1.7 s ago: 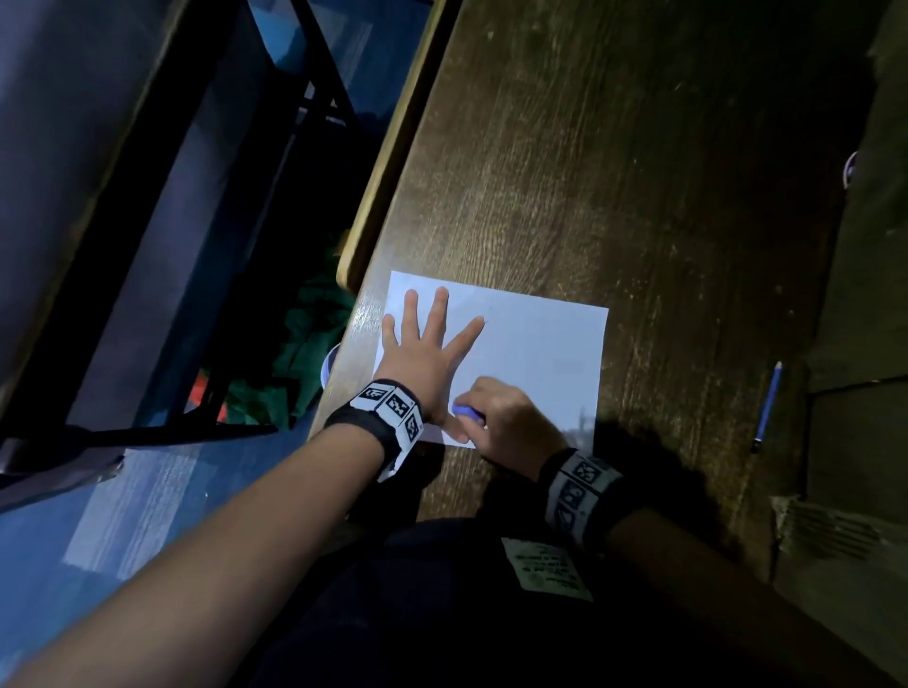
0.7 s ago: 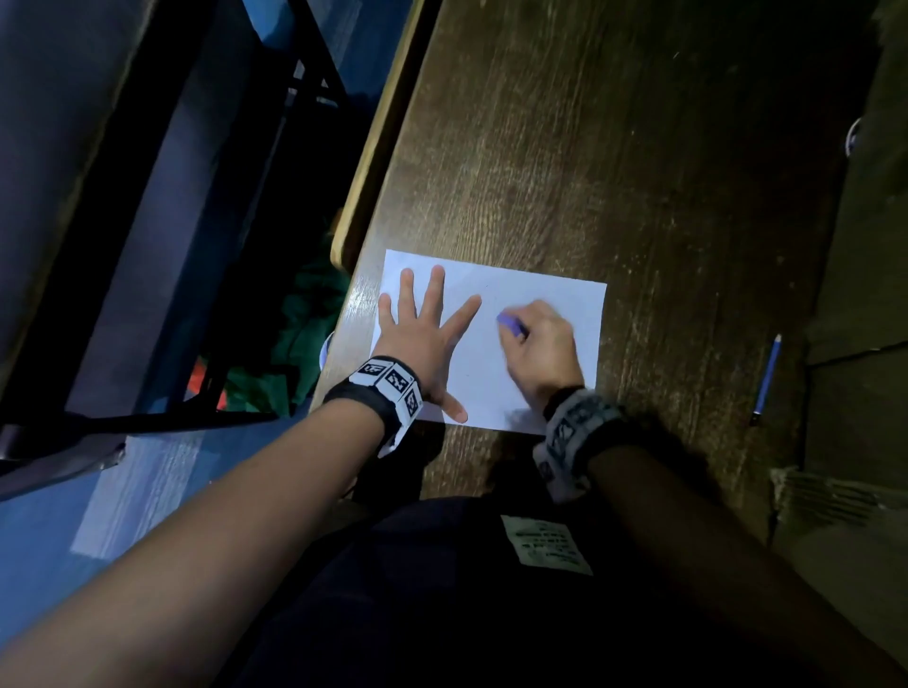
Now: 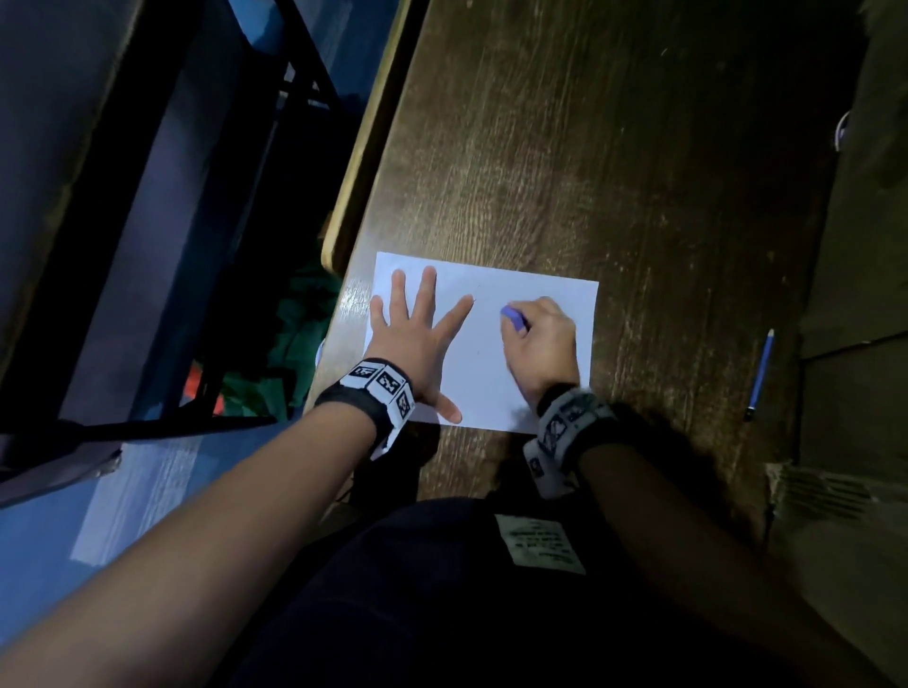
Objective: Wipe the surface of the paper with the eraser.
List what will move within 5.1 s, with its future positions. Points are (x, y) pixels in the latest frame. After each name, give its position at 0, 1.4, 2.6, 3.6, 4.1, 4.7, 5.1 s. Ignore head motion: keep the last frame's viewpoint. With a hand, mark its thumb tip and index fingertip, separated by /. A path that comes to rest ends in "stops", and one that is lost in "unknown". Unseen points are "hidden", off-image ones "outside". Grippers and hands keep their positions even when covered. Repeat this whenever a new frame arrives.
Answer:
white sheet of paper: (481, 343) (479, 342) (480, 344) (487, 330) stops
small purple eraser: (514, 316) (502, 340) (514, 334) (487, 318) (426, 351) (461, 276) (455, 295)
left hand: (461, 419)/(464, 292) (461, 418)/(463, 293) (461, 419)/(464, 292) (429, 374)/(415, 271) (428, 368)/(416, 258) stops
right hand: (510, 316)/(506, 314) (494, 340)/(491, 336) (505, 335)/(504, 330) (482, 317)/(477, 319) (421, 347)/(426, 360) (457, 276)/(452, 282) (448, 296)/(444, 302)

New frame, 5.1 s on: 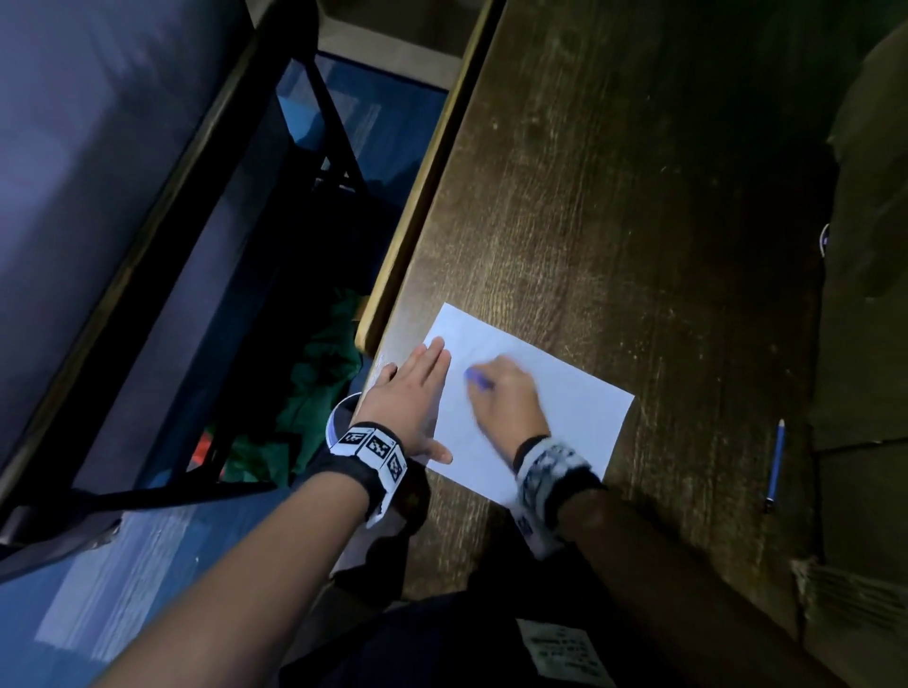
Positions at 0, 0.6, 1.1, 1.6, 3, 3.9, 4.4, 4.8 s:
small purple eraser: (480, 379) (508, 358) (456, 427) (496, 369) (500, 369) (470, 460) (502, 392) (511, 389)
left hand: (450, 452)/(443, 345) (452, 463)/(442, 348) (453, 462)/(442, 347) (452, 461)/(442, 346) (448, 473)/(466, 363) (443, 472)/(474, 358) stops
right hand: (474, 380)/(469, 385) (505, 359)/(498, 362) (451, 429)/(454, 440) (494, 371)/(487, 375) (496, 370)/(495, 370) (466, 460)/(471, 467) (496, 393)/(495, 399) (506, 389)/(503, 389)

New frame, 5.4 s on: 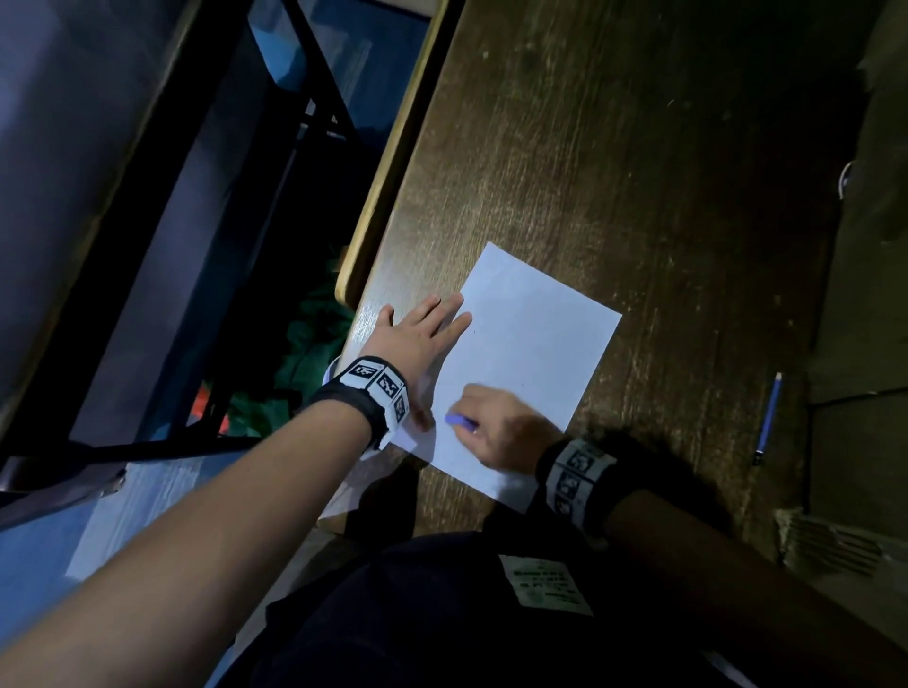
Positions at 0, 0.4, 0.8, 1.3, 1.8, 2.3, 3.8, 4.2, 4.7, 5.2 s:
white sheet of paper: (505, 374) (504, 374) (504, 375) (506, 374) (504, 373) (503, 375) (472, 364) stops
small purple eraser: (461, 421) (452, 426) (454, 398) (515, 298) (524, 302) (480, 365) (539, 345) (513, 357) (538, 336) (516, 372)
left hand: (429, 427)/(460, 310) (430, 429)/(460, 311) (431, 426)/(455, 305) (431, 432)/(454, 304) (431, 432)/(453, 303) (432, 431)/(454, 303) (463, 450)/(475, 328) (459, 448)/(484, 328) (459, 445)/(490, 327) (459, 444)/(494, 331)
right hand: (459, 424)/(459, 428) (451, 426)/(452, 431) (450, 399)/(450, 403) (508, 300)/(506, 309) (522, 301)/(519, 312) (479, 365)/(478, 369) (534, 345)/(531, 340) (507, 355)/(504, 348) (533, 333)/(534, 325) (509, 375)/(506, 367)

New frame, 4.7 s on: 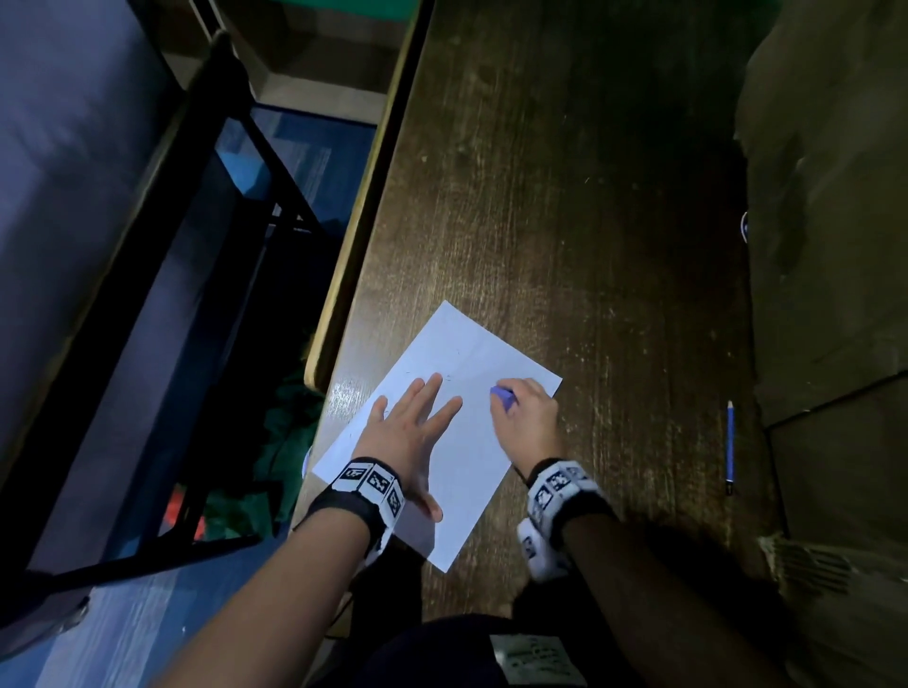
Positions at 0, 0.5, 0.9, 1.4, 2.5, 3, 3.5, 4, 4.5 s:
white sheet of paper: (440, 431) (438, 431) (438, 430) (440, 433) (433, 436) (434, 437) (434, 437) (460, 437) (474, 459)
small purple eraser: (502, 396) (486, 434) (500, 426) (470, 487) (491, 448) (511, 399) (505, 410) (522, 387) (483, 459)
left hand: (440, 516)/(456, 394) (440, 516)/(460, 396) (435, 504)/(469, 404) (438, 504)/(467, 403) (463, 500)/(478, 400) (465, 509)/(478, 397) (465, 511)/(477, 397) (450, 485)/(451, 391) (430, 509)/(434, 421)
right hand: (498, 394)/(497, 386) (479, 438)/(477, 430) (493, 428)/(491, 420) (467, 487)/(462, 482) (487, 453)/(480, 446) (506, 399)/(504, 392) (499, 413)/(499, 405) (516, 390)/(513, 382) (477, 465)/(473, 456)

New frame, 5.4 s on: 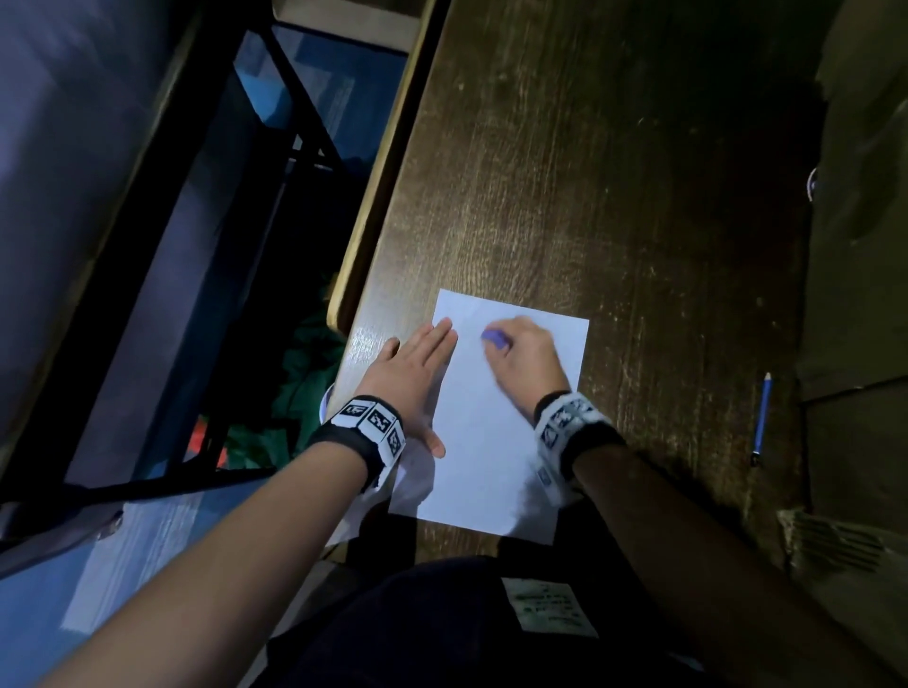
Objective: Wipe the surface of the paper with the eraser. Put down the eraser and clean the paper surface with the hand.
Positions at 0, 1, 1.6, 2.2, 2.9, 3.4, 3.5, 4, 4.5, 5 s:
white sheet of paper: (492, 414) (495, 415) (493, 416) (492, 418) (491, 414) (497, 413) (497, 413) (463, 420) (437, 423) (440, 424)
small purple eraser: (495, 338) (446, 423) (512, 347) (470, 437) (509, 384) (587, 358) (621, 369) (633, 379) stops
left hand: (445, 452)/(449, 328) (444, 453)/(448, 326) (445, 453)/(449, 326) (443, 448)/(464, 334) (439, 445)/(477, 350) (450, 454)/(475, 349) (453, 456)/(469, 350) (449, 463)/(395, 385) (426, 475)/(360, 411) (515, 484)/(519, 423)
right hand: (490, 338)/(485, 337) (444, 423)/(441, 428) (508, 347)/(506, 340) (465, 435)/(467, 445) (505, 385)/(500, 383) (579, 358)/(585, 347) (612, 368)/(622, 355) (543, 477)/(571, 442) (538, 447)/(552, 436) (540, 442)/(571, 411)

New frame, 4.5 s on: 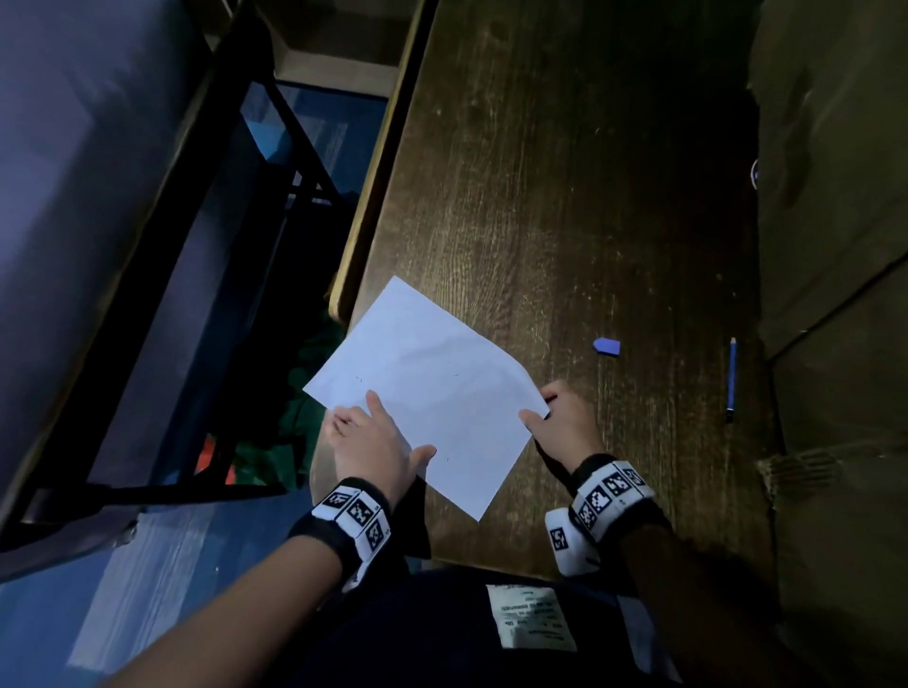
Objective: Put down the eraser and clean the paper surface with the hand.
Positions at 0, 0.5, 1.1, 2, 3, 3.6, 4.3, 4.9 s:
white sheet of paper: (431, 396) (434, 395) (439, 388) (443, 419) (442, 440) (443, 439) (439, 429) (438, 429)
left hand: (424, 443)/(361, 387) (506, 443)/(505, 389) (501, 498)/(518, 447) (522, 436)/(533, 393) (518, 463)/(524, 410) (433, 510)/(461, 468) (407, 391)/(405, 350) (361, 429)/(378, 386)
right hand: (526, 413)/(538, 402) (526, 406)/(552, 375) (536, 405)/(553, 385) (546, 419)/(561, 400) (545, 407)/(542, 385) (507, 415)/(522, 390) stops

